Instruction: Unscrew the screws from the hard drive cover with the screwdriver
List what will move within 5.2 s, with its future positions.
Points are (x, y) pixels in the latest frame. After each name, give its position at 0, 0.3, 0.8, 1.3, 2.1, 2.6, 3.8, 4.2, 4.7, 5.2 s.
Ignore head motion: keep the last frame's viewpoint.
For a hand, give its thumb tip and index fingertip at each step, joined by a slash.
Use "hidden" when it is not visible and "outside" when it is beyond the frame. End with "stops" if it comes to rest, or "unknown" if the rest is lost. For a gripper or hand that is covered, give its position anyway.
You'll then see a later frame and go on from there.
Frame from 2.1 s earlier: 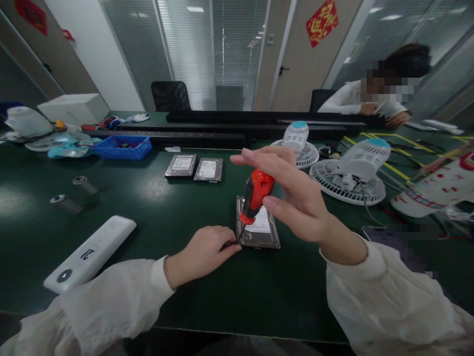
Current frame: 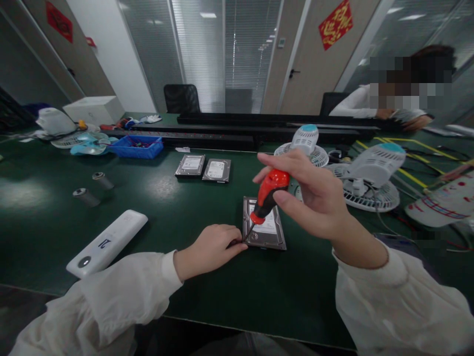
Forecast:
red and black screwdriver: (267, 198) (267, 198) (270, 199) (268, 200) (272, 199) (271, 200) (274, 201) stops
right hand: (269, 195)/(252, 162) (274, 195)/(253, 165) (270, 199)/(255, 172) (268, 203)/(253, 176) (276, 195)/(257, 173) (265, 203)/(256, 173) (268, 205)/(253, 174) (268, 206)/(251, 165) (269, 198)/(258, 171) (265, 203)/(261, 174)

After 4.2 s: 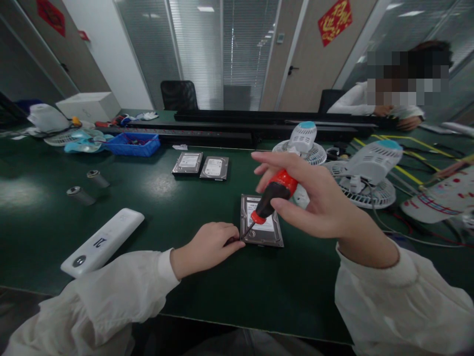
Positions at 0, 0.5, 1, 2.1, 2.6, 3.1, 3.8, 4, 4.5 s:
right hand: (264, 203)/(247, 160) (265, 195)/(255, 167) (262, 200)/(257, 170) (268, 204)/(258, 174) (264, 206)/(259, 175) (266, 203)/(258, 172) (262, 204)/(263, 181) stops

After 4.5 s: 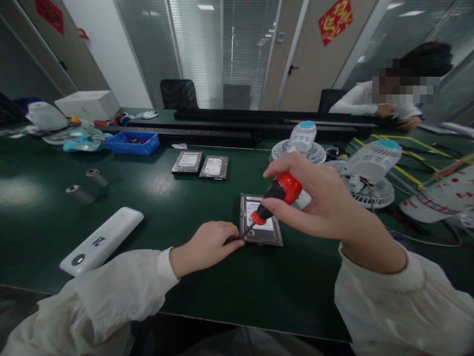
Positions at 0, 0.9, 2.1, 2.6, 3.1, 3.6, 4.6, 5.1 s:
right hand: (263, 202)/(264, 181) (264, 203)/(263, 174) (255, 208)/(261, 175) (266, 198)/(261, 178) (278, 199)/(259, 177) (272, 195)/(258, 174) (270, 191)/(258, 171) (266, 199)/(256, 176)

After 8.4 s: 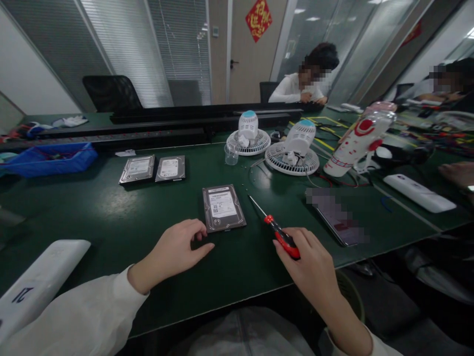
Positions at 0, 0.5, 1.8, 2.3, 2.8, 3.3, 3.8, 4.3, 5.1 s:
red and black screwdriver: (277, 231) (276, 233) (275, 233) (275, 233) (275, 233) (277, 227) (280, 171) (211, 150) (199, 162)
tiny metal screw: (209, 230) (209, 230) (257, 201) (249, 185) hidden hidden hidden hidden hidden
left hand: (209, 241)/(205, 240) (202, 237)/(202, 243) (217, 245)/(220, 247) (206, 232)/(209, 236) (205, 230)/(207, 224) (203, 224)/(201, 215) (206, 216)/(205, 209) (210, 222)/(205, 206) (210, 222)/(207, 208)
right hand: (278, 238)/(281, 234) (273, 238)/(276, 231) (256, 202)/(254, 205) (244, 187)/(245, 180) (268, 219)/(275, 217) (276, 230)/(292, 225) (271, 177)/(294, 142) (211, 154)/(214, 116) (197, 168)/(198, 136)

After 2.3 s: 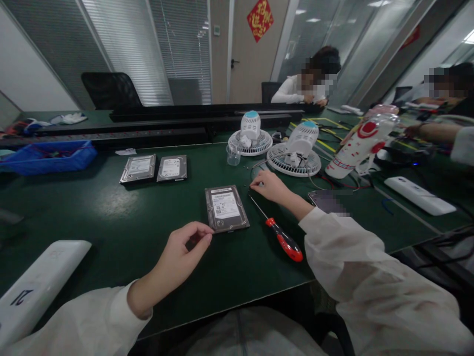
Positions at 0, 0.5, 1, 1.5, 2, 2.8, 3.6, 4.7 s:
red and black screwdriver: (280, 234) (280, 234) (281, 229) (295, 175) (221, 152) (206, 164) (208, 159) (211, 159)
left hand: (210, 234)/(213, 238) (209, 231)/(210, 226) (206, 226)/(204, 216) (209, 217)/(207, 210) (213, 223)/(207, 207) (212, 223)/(210, 209) stops
right hand: (247, 188)/(247, 181) (271, 220)/(278, 218) (280, 232)/(295, 227) (280, 179)/(306, 145) (218, 155)/(222, 117) (203, 169)/(204, 137) (191, 146)/(201, 140) (198, 150)/(194, 132)

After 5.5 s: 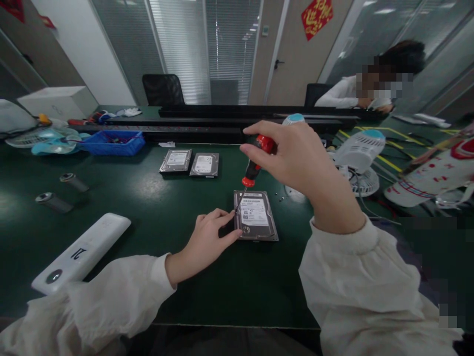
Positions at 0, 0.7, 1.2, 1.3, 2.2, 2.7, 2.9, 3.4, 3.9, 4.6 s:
right hand: (243, 149)/(241, 130) (247, 149)/(237, 120) (246, 155)/(242, 132) (251, 156)/(242, 133) (249, 164)/(233, 126) (238, 152)/(229, 126) (244, 154)/(233, 120) (253, 143)/(227, 109) (239, 157)/(239, 134) (234, 157)/(241, 148)

